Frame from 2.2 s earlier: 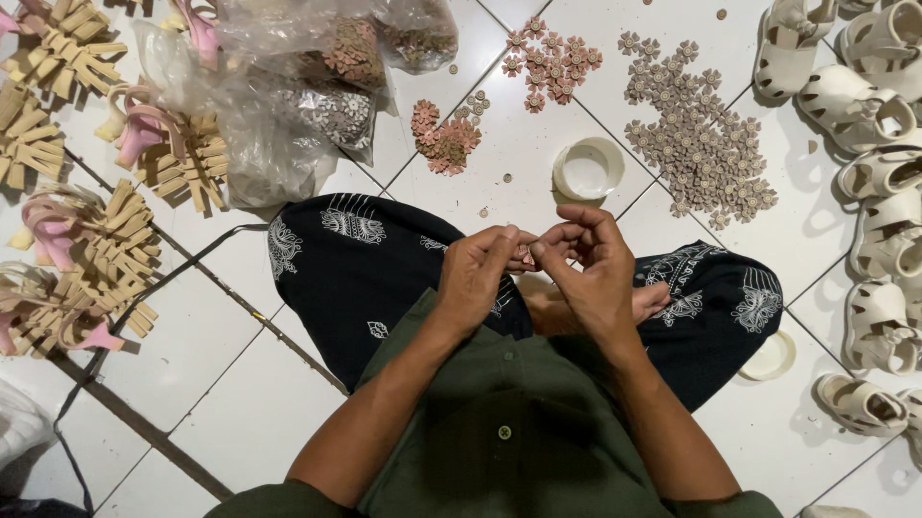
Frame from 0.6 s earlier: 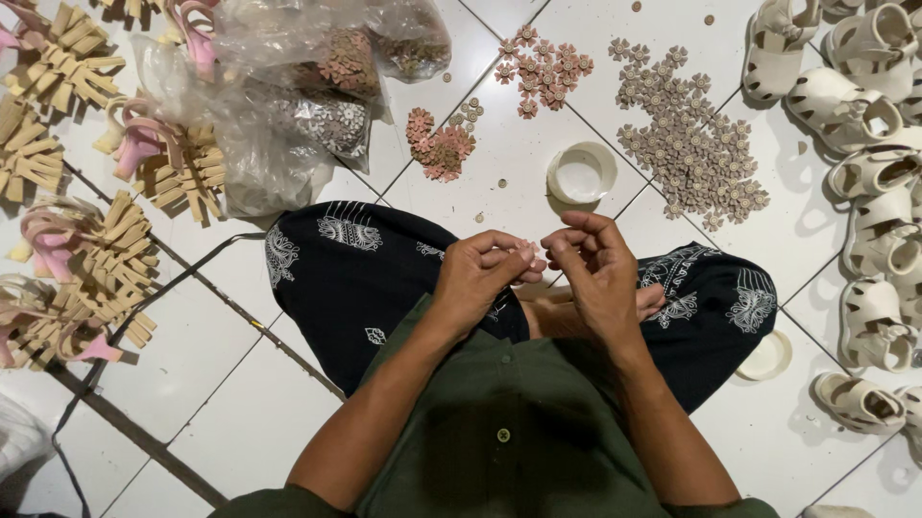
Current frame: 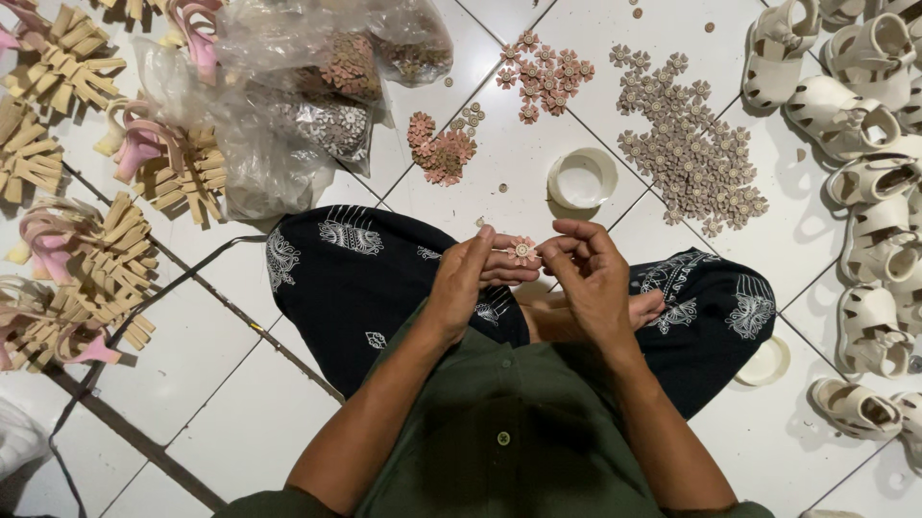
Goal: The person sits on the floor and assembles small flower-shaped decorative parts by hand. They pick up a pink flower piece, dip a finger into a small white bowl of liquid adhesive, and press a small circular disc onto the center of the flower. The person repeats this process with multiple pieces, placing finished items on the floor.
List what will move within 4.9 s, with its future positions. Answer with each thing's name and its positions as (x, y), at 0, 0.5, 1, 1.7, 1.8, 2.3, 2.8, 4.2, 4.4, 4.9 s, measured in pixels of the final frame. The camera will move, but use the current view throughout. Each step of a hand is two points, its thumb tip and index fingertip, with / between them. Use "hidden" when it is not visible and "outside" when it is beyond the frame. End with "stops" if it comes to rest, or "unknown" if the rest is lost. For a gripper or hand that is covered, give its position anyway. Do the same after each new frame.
pink flower piece with center disc: (521, 250) (537, 228) (559, 94) hidden hidden hidden hidden hidden hidden hidden
pink flower piece: hidden hidden hidden hidden hidden hidden hidden (507, 218) (512, 222) (510, 240)
left hand: (482, 230)/(521, 244) (491, 234)/(512, 235) (469, 248)/(479, 246) (477, 231)/(487, 241) (477, 225)/(486, 245) (477, 239)/(483, 249) (458, 233)/(461, 244) (464, 207)/(470, 232) (480, 227)/(478, 230) (511, 237)/(515, 222)
right hand: (550, 250)/(558, 224) (551, 233)/(570, 203) (551, 101)/(569, 72) (523, 221)/(529, 195) (512, 230)/(517, 202) (507, 188)/(518, 164) (475, 162)/(479, 135) (525, 212)/(529, 183) (529, 218)/(535, 188) (547, 225)/(554, 195)

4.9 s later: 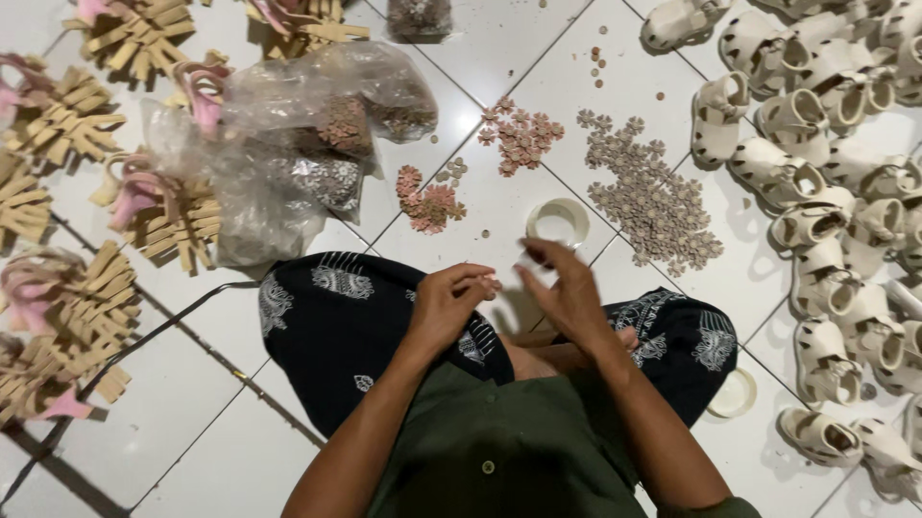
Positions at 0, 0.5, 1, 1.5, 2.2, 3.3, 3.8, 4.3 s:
left hand: (491, 281)/(494, 267) (467, 277)/(474, 272) (467, 271)/(474, 269) (484, 270)/(493, 265) (487, 275)/(498, 266) (474, 280)/(484, 274) (481, 276)/(491, 270) (484, 279)/(493, 273)
right hand: (524, 269)/(529, 242) (527, 259)/(546, 236) (543, 262)/(559, 256) (509, 292)/(498, 267) (507, 300)/(496, 270) (551, 260)/(563, 252) (510, 297)/(504, 277) (503, 301)/(491, 272)

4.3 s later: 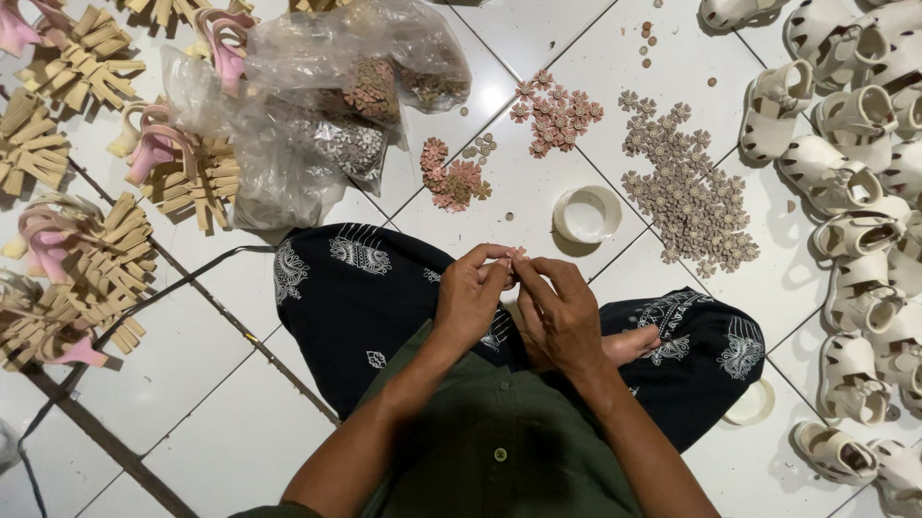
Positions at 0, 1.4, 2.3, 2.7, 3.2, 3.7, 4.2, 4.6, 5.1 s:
pink flower piece: (516, 255) (466, 257) (517, 250) (519, 253) (529, 266) (535, 284) (524, 289) (539, 292) (524, 289)
left hand: (507, 262)/(516, 256) (455, 259)/(464, 256) (504, 254)/(518, 245) (511, 255)/(524, 249) (515, 265)/(531, 265) (529, 275)/(535, 273) (506, 256)/(538, 278) (532, 281)/(537, 278) (506, 264)/(533, 278)
right hand: (525, 287)/(516, 256) (500, 166)/(508, 139) (543, 264)/(565, 239) (534, 262)/(557, 240) (549, 262)/(561, 234) (549, 274)/(563, 245) (540, 282)/(560, 248) (560, 279)/(570, 250) (533, 282)/(555, 249)

